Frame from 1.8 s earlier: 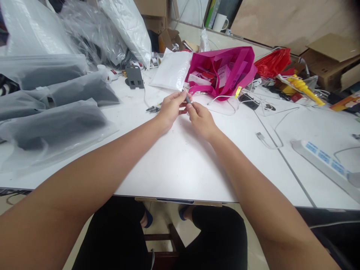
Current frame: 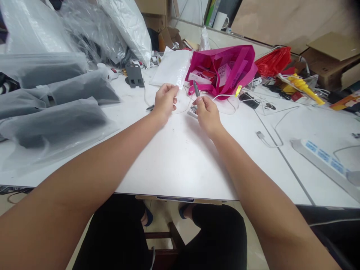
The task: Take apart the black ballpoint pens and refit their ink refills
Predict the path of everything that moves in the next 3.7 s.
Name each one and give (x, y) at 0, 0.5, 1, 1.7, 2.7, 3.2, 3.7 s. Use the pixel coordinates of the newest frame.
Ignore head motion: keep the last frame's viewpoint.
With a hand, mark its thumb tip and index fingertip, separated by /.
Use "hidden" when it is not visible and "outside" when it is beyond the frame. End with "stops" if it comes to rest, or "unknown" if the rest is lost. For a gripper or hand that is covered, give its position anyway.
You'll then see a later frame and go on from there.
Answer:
black ballpoint pen: (197, 92) (197, 92) (196, 92) (190, 96) (185, 93) (185, 94) (183, 91)
left hand: (180, 87)/(174, 94) (182, 96)/(173, 103) (184, 98)/(176, 105) (191, 93)/(191, 97) (192, 90)/(192, 95) (194, 89)/(190, 100) (190, 84)/(184, 96)
right hand: (197, 94)/(193, 106) (197, 95)/(192, 105) (197, 93)/(193, 106) (189, 95)/(188, 110) (184, 98)/(184, 104) (185, 99)/(183, 107) (186, 97)/(184, 108)

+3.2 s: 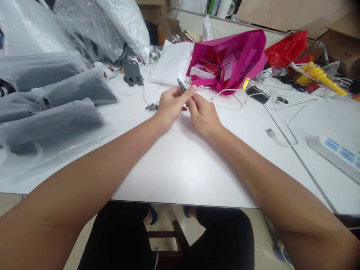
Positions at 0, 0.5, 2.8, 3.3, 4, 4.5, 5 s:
black ballpoint pen: (185, 90) (183, 87) (166, 82) (179, 100) (192, 119) (191, 110) (186, 97)
thin black ink refill: hidden hidden (173, 94) (187, 107) (204, 122) stops
left hand: (195, 85)/(191, 96) (191, 79)/(184, 92) (169, 59)/(168, 82) (198, 113)/(197, 115) (199, 122)/(195, 124) (198, 112)/(196, 116) (198, 93)/(193, 96)
right hand: (185, 95)/(184, 105) (187, 93)/(185, 106) (201, 87)/(197, 102) unknown

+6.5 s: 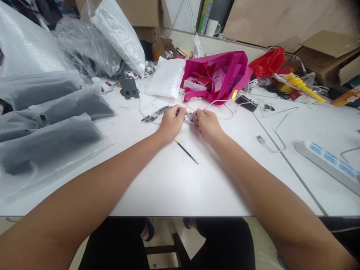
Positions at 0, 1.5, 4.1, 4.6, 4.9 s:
black ballpoint pen: (180, 112) (169, 105) (183, 124) (186, 123) (189, 120)
left hand: (184, 110)/(186, 115) (175, 96)/(173, 107) (190, 125)/(194, 130) (195, 124)/(193, 128) (195, 122)/(194, 127)
right hand: (199, 109)/(196, 113) (188, 114)/(192, 121) (166, 265)/(165, 249) (213, 115)/(219, 130) (198, 119)/(196, 121)

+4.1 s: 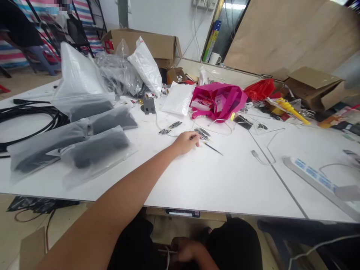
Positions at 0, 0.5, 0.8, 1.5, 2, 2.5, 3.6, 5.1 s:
black ballpoint pen: (171, 128) (171, 128) (171, 128) (171, 128) (171, 128) (171, 128) (175, 119) (199, 132)
left hand: (198, 139)/(200, 143) (202, 139)/(200, 142) (202, 137)/(201, 141) (192, 131)/(194, 131) (194, 138)/(199, 136) (189, 141)/(194, 138) (175, 122)/(174, 122) (201, 127)/(201, 136)
right hand: (173, 268)/(171, 254) (217, 135)/(221, 145) (204, 135)/(202, 137) (203, 137)/(202, 138) (206, 139)/(204, 136) (204, 140)/(203, 139) (201, 141)/(201, 144) unknown

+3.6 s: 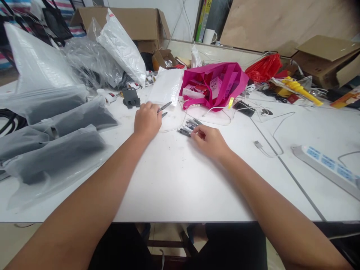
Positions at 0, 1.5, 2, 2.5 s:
black ballpoint pen: (160, 110) (186, 124) stops
left hand: (161, 113)/(161, 114) (191, 118)/(192, 129) stops

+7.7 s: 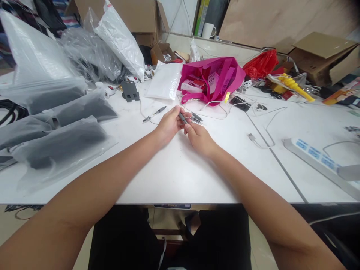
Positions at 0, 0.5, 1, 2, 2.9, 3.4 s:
black ballpoint pen: (183, 119) (184, 119) (187, 120) (189, 117) (194, 115) (193, 115)
left hand: (180, 102)/(182, 113) (180, 105)/(187, 114) (187, 108)/(190, 118) (187, 109)/(189, 113) (194, 116)/(173, 122) (194, 118)/(188, 117)

